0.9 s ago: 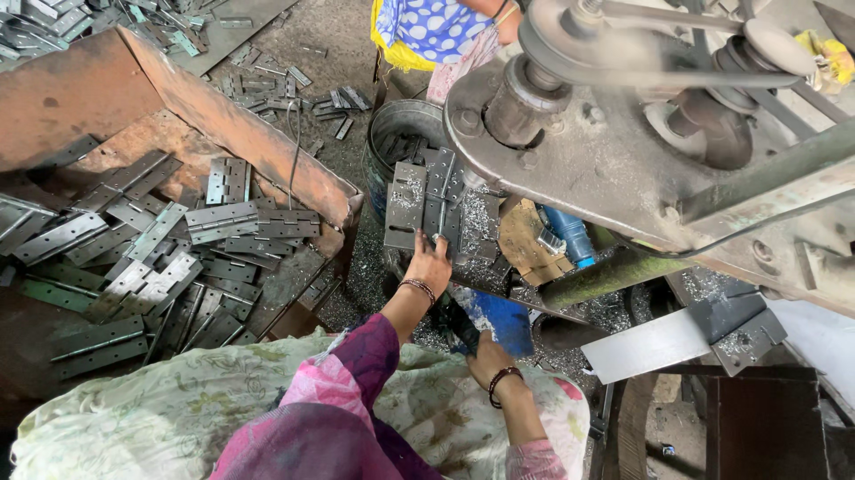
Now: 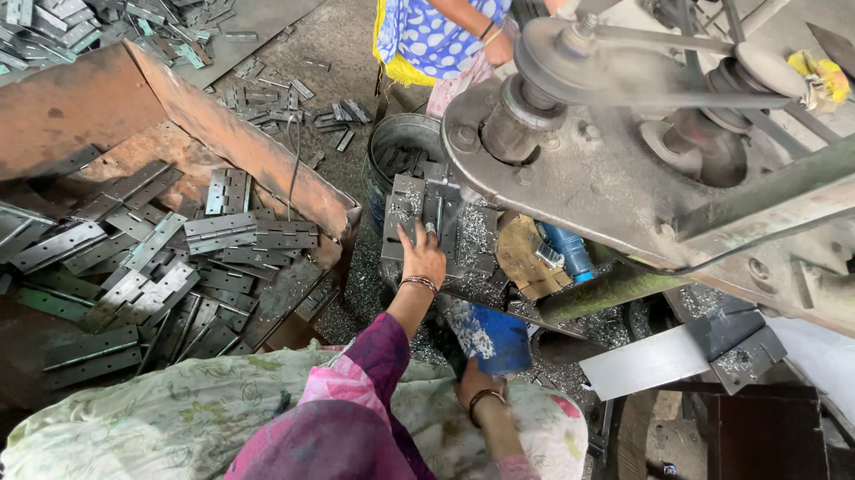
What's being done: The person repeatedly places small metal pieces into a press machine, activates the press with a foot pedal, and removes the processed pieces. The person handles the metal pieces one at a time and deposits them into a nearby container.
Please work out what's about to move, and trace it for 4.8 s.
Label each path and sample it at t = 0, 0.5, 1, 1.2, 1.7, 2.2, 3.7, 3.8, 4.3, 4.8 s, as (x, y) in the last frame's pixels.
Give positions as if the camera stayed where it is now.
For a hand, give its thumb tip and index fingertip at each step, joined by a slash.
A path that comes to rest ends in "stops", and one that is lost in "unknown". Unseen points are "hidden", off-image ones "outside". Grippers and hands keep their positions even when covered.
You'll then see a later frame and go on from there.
steel hinge: (441, 213) (446, 211) (443, 199) (443, 204) (447, 206) (432, 233) (436, 242) (434, 240) (434, 246) (435, 229)
left hand: (442, 256)/(432, 249) (442, 247)/(435, 241) (436, 245)/(430, 238) (435, 242)/(429, 234) (438, 236)/(433, 229) (421, 286)/(413, 275) (429, 284)/(418, 273) (427, 278)/(420, 268) (415, 285)/(413, 279) (421, 258)/(417, 255)
right hand: (460, 380)/(475, 368) (469, 375)/(485, 363) (454, 374)/(470, 355) (463, 375)/(480, 359) (459, 382)/(467, 367) (463, 370)/(476, 351) (440, 298)/(440, 273) (438, 312)/(450, 279) (439, 375)/(455, 359) (451, 368)/(462, 356)

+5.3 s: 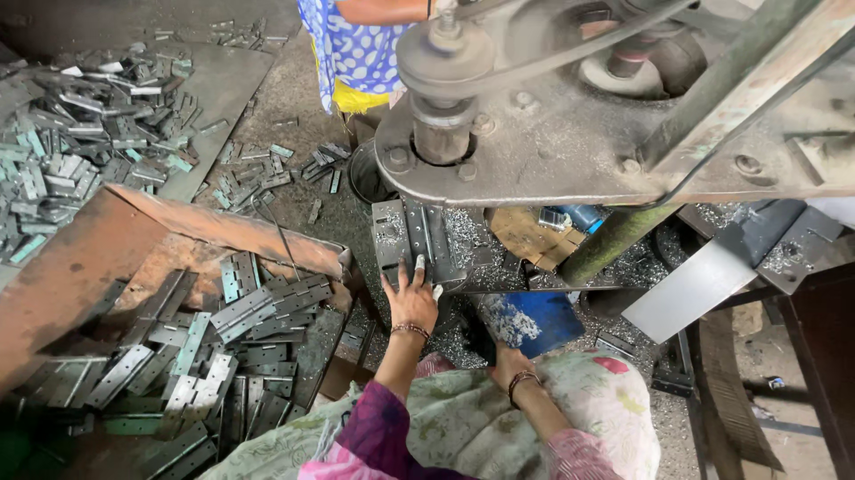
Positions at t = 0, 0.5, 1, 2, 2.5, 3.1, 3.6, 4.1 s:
steel hinge: (302, 295) (302, 295) (302, 295) (302, 295) (308, 310) (278, 303) (429, 244) (423, 232)
black cloth-wrapped lever handle: (478, 336) (480, 344) (485, 346) (494, 341) (505, 350) (487, 349) (483, 347) (480, 345)
left hand: (431, 295)/(426, 289) (432, 284)/(427, 279) (431, 257)/(427, 255) (308, 339)/(293, 341) (311, 304)/(287, 317) (302, 310)/(299, 305) (453, 313)/(452, 307) (447, 293)/(444, 293)
right hand: (492, 368)/(499, 349) (486, 373)/(499, 353) (497, 373)/(507, 356) (505, 367)/(521, 350) (516, 374)/(524, 354) (504, 373)/(511, 354) (503, 369)/(510, 350) (497, 371)/(506, 354)

